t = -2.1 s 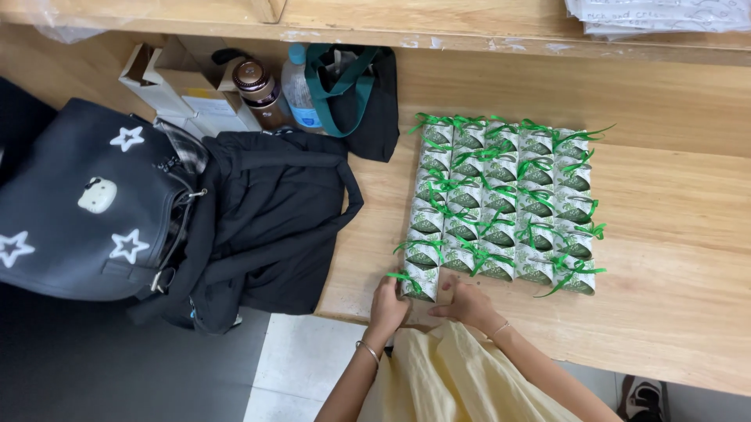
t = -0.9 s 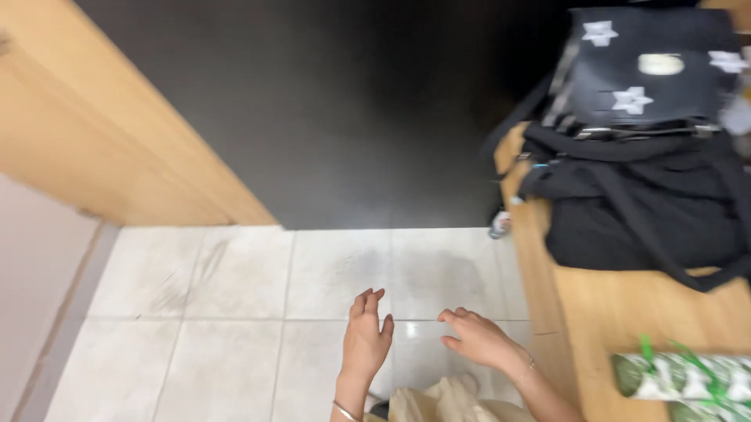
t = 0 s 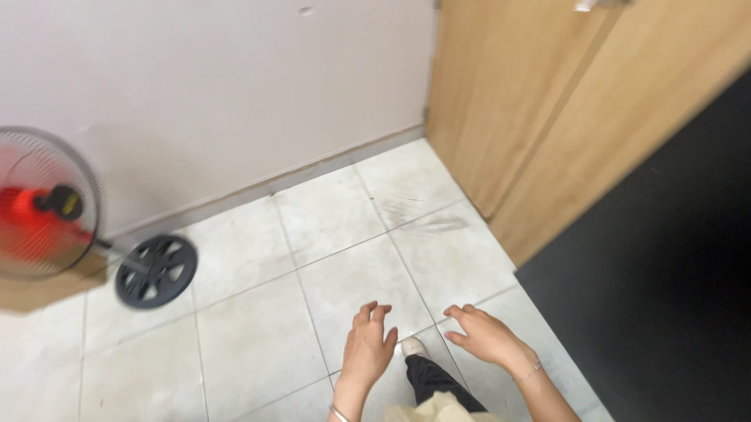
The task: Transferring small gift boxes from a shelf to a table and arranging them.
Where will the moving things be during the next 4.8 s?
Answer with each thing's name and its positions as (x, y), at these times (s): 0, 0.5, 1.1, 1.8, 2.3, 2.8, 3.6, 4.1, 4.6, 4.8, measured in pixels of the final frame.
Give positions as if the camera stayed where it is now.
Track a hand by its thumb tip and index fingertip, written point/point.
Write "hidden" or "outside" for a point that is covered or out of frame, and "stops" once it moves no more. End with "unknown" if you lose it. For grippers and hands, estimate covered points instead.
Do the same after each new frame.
left hand: (393, 332)/(387, 309) (306, 279)/(292, 271) (81, 332)/(57, 334) outside outside outside outside outside outside outside
right hand: (448, 339)/(448, 317) (337, 246)/(332, 237) (108, 274)/(94, 272) outside outside outside outside outside outside outside

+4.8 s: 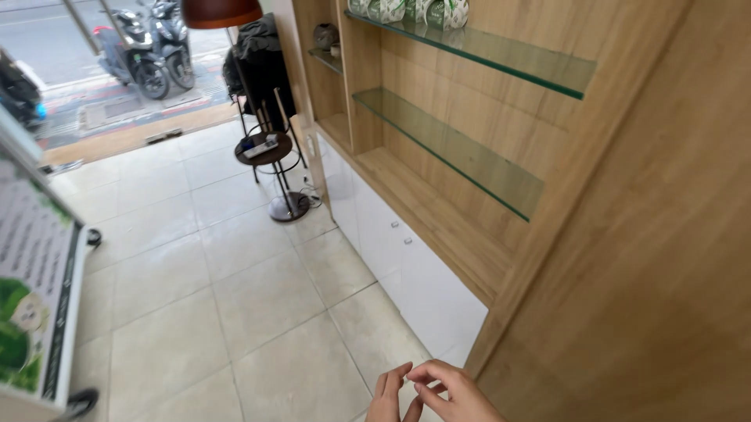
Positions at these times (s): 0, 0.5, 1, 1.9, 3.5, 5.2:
green and white gift box with ribbon: (446, 12) (446, 12) (446, 12) (450, 12) (394, 123) outside
left hand: (416, 398)/(407, 364) (356, 216)/(359, 199) (382, 60)/(387, 42) (442, 14)/outside (363, 118)/(402, 124) outside
right hand: (416, 382)/(412, 378) (367, 214)/(365, 209) (404, 86)/(403, 78) (446, 23)/outside (373, 132)/(382, 130) outside

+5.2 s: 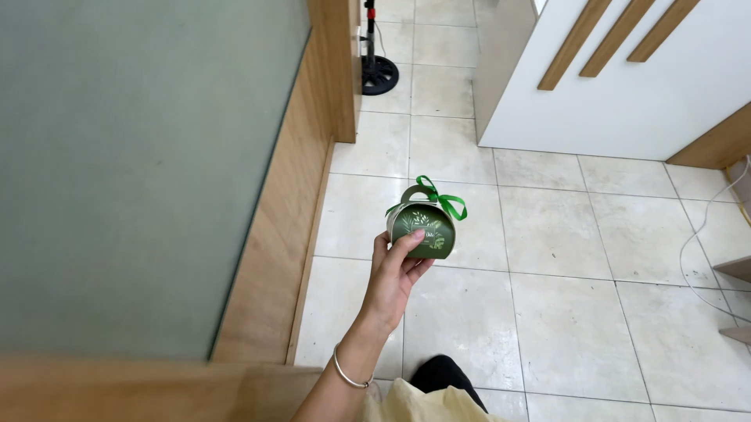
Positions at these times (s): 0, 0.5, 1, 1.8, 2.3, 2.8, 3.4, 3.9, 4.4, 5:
green and white gift box with ribbon: (421, 227) (438, 84) (459, 5) outside outside outside outside outside outside outside
left hand: (415, 234)/(407, 230) (436, 81)/(426, 94) outside/(451, 12) outside outside outside outside outside outside outside

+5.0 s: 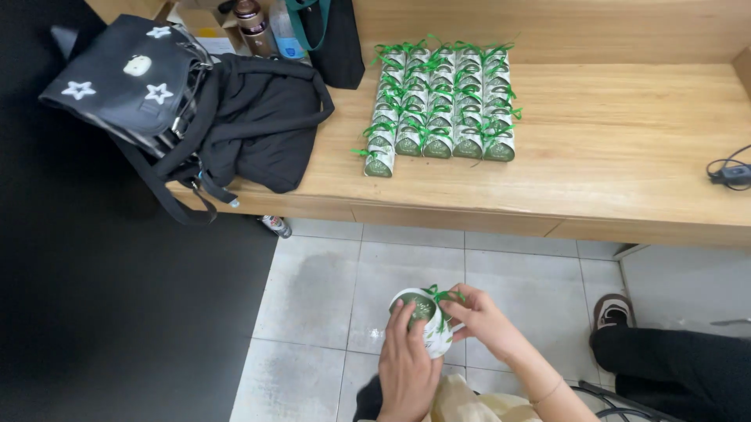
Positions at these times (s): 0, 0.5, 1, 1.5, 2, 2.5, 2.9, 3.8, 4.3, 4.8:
green and white gift box with ribbon: (422, 321) (423, 179) (408, 156) (407, 157) (405, 155) (407, 143) (407, 143) hidden hidden hidden
left hand: (437, 346)/(422, 316) (399, 220)/(395, 199) (396, 190)/(381, 191) (389, 183)/(371, 175) (386, 181)/(372, 180) (391, 194)/(363, 195) (368, 202)/(342, 195) outside outside outside
right hand: (442, 304)/(439, 309) (433, 178)/(432, 172) (415, 159)/(414, 152) (413, 159)/(414, 154) (411, 157)/(411, 151) (412, 157)/(408, 149) (393, 207)/(389, 206) (290, 397)/(269, 406) outside outside

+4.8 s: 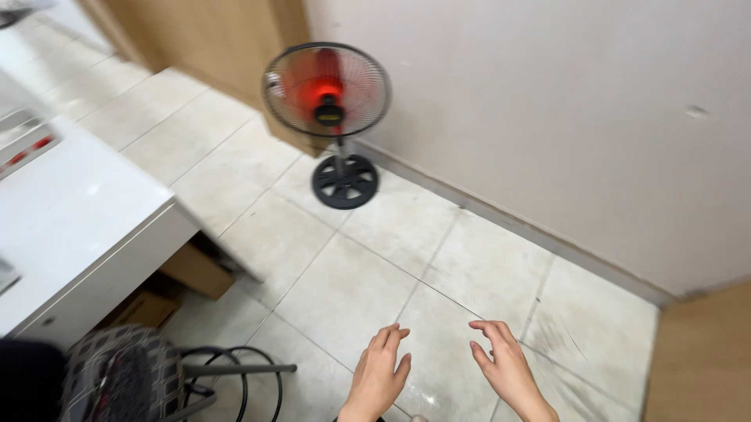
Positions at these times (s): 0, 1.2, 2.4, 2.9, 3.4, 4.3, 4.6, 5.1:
left hand: (406, 359)/(405, 333) (214, 145)/(202, 135) (68, 16)/(56, 11) outside outside outside outside unknown
right hand: (471, 344)/(470, 326) (242, 131)/(237, 124) (107, 21)/(106, 19) outside outside outside outside outside

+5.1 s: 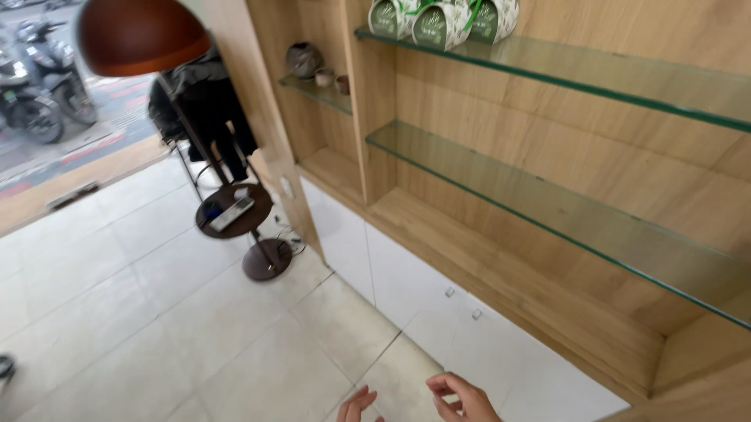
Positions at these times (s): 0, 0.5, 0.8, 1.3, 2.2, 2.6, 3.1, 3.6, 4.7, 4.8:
green and white gift box with ribbon: (441, 25) (441, 25) (441, 25) (449, 22) (453, 194) (462, 236) (494, 323) outside hidden hidden
right hand: (436, 396)/(430, 380) (432, 238)/(427, 229) (464, 124)/(466, 109) (464, 25)/outside (454, 205)/(488, 200) (449, 243)/(493, 254) (476, 328)/(528, 355) outside unknown

